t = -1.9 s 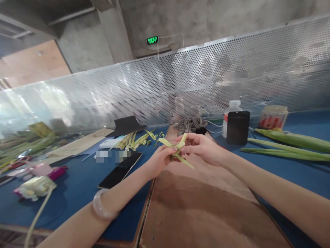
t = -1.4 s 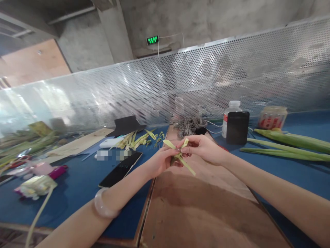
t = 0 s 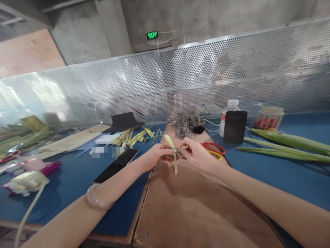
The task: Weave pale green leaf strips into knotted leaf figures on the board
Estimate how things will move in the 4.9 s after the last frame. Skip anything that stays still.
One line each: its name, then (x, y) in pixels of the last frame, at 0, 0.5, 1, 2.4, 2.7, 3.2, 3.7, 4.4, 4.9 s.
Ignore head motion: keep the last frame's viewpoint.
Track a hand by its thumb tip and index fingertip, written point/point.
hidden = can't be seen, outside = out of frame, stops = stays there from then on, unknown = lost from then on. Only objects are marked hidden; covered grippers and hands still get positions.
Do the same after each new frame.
pale green woven leaf figure: (175, 150) (174, 146) (175, 144) (171, 143) (171, 144) (171, 141) stops
left hand: (176, 151)/(180, 152) (164, 135)/(174, 144) (170, 142)/(177, 145) (176, 150)/(175, 144) (174, 151)/(176, 145) (174, 146)/(174, 142) (173, 145)/(175, 143) (174, 154)/(163, 124) (175, 147)/(153, 125)
right hand: (180, 149)/(180, 151) (180, 148)/(182, 150) (181, 148)/(181, 151) (177, 150)/(177, 152) (177, 148)/(177, 151) (179, 150)/(178, 154) (180, 152)/(179, 158) (180, 148)/(180, 151) (182, 146)/(183, 146)

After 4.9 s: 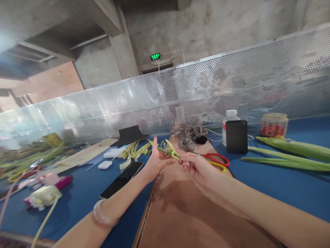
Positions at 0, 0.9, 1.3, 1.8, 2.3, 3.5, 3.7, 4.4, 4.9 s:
pale green woven leaf figure: (172, 153) (170, 155) (171, 158) (171, 158) (172, 160) (173, 159) (173, 161) stops
left hand: (175, 160)/(155, 139) (175, 157)/(169, 142) (177, 159)/(175, 152) (178, 161)/(178, 161) (176, 158)/(177, 160) (175, 163)/(175, 157) (177, 168)/(179, 163) (177, 166)/(177, 163) (176, 164)/(176, 162)
right hand: (181, 158)/(182, 159) (176, 161)/(176, 161) (188, 168)/(181, 168) (183, 166)/(180, 167) (181, 166)/(178, 165) (184, 159)/(184, 165) (183, 161)/(185, 168) (182, 161)/(181, 167) (184, 167)/(177, 163)

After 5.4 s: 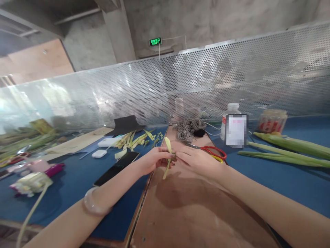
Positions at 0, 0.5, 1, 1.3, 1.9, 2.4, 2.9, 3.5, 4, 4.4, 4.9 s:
pale green woven leaf figure: (170, 154) (171, 154) (171, 154) (172, 156) (153, 133) (150, 134) (160, 141) (163, 142) (165, 140) (164, 140) (161, 137)
left hand: (174, 157)/(176, 156) (170, 156)/(175, 155) (175, 157)/(176, 155) (176, 162)/(177, 159) (156, 134)/(156, 134) (156, 136)/(155, 136) (166, 143)/(166, 143) (169, 146)/(169, 145) (169, 144)/(169, 141) (169, 142)/(169, 138) (166, 139)/(166, 136)
right hand: (180, 160)/(178, 159) (180, 159)/(181, 160) (179, 159)/(182, 162) (181, 164)/(182, 166) (175, 143)/(173, 141) (167, 147)/(166, 148) (170, 145)/(169, 146) (173, 138)/(168, 139) (172, 137)/(170, 138) (171, 139)/(169, 138) (175, 128)/(173, 132)

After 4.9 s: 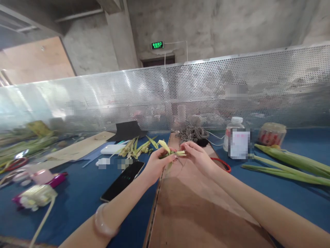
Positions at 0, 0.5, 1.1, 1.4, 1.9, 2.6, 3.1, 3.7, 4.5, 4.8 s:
pale green woven leaf figure: (171, 153) (168, 149) (170, 149) (172, 151) (173, 158) (176, 164) (173, 160) (164, 151) (162, 154) (164, 156)
scissors with red and yellow handles: (216, 162) (216, 162) (216, 162) (216, 162) (216, 162) (216, 162) (216, 162) (208, 163) (208, 192) (210, 193)
short piece of grey string: (178, 158) (174, 156) (173, 155) (175, 155) (184, 163) (180, 165) (178, 160) (175, 160) (171, 159) (172, 153)
left hand: (176, 155)/(175, 152) (171, 150)/(171, 149) (171, 149)/(172, 150) (172, 150)/(174, 151) (177, 159)/(178, 157) (180, 168)/(181, 165) (177, 161)/(177, 160) (167, 151)/(167, 149) (163, 153)/(163, 152) (166, 155)/(166, 155)
right hand: (185, 145)/(182, 148) (177, 156)/(176, 161) (179, 164)/(173, 165) (181, 160)/(179, 165) (184, 157)/(181, 160) (183, 164)/(182, 163) (180, 156)/(177, 157) (213, 171)/(212, 165) (208, 181)/(209, 210) (213, 178)/(215, 211)

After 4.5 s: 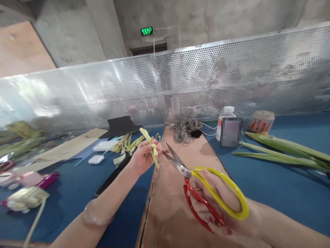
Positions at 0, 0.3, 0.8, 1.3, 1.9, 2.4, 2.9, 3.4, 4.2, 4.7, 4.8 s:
pale green woven leaf figure: (153, 147) (155, 149) (160, 157) (169, 174) (173, 175) (173, 175) (173, 174) (166, 161) (172, 156) (180, 171) (181, 172)
scissors with red and yellow handles: (197, 180) (199, 181) (200, 181) (205, 184) (202, 184) (202, 186) (200, 185) (211, 163) (215, 162) stops
short piece of grey string: (162, 152) (164, 145) (169, 157) (178, 174) (180, 179) (180, 181) (182, 182) (174, 165) (178, 156) (188, 171) (189, 171)
left hand: (154, 146)/(154, 145) (157, 147)/(157, 147) (162, 160)/(163, 160) (174, 182)/(175, 180) (179, 184)/(180, 185) (179, 185)/(179, 185) (180, 187)/(180, 185) (171, 169)/(171, 166) (177, 157)/(177, 156) (185, 174)/(185, 171) (185, 176)/(186, 171)
right hand: (198, 170)/(198, 196) (203, 167)/(204, 197) (208, 166)/(206, 196) (208, 166)/(203, 198) (206, 170)/(202, 198) (205, 175)/(200, 200) (207, 170)/(197, 197) (213, 153)/(207, 173) (187, 169)/(185, 153) (190, 170)/(192, 177) (191, 169)/(193, 178)

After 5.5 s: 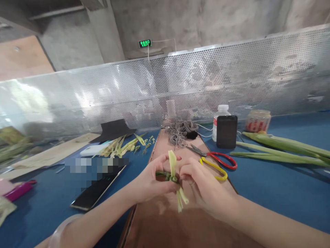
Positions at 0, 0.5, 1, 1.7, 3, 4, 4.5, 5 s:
pale green woven leaf figure: (173, 178) (175, 179) (175, 181) (171, 185) (163, 170) (165, 161) stops
short piece of grey string: (179, 176) (181, 178) (181, 180) (179, 181) (171, 166) stops
left hand: (180, 189)/(181, 161) (181, 190)/(183, 162) (181, 193)/(184, 167) (174, 197)/(181, 166) (168, 177)/(166, 170) (176, 166)/(173, 165) (175, 164)/(176, 164) (176, 164)/(175, 163)
right hand: (187, 180)/(183, 183) (183, 175)/(181, 180) (186, 174)/(182, 179) (189, 174)/(186, 178) (190, 185)/(179, 185) (180, 175)/(174, 176) (177, 177)/(170, 173) (179, 172)/(172, 178)

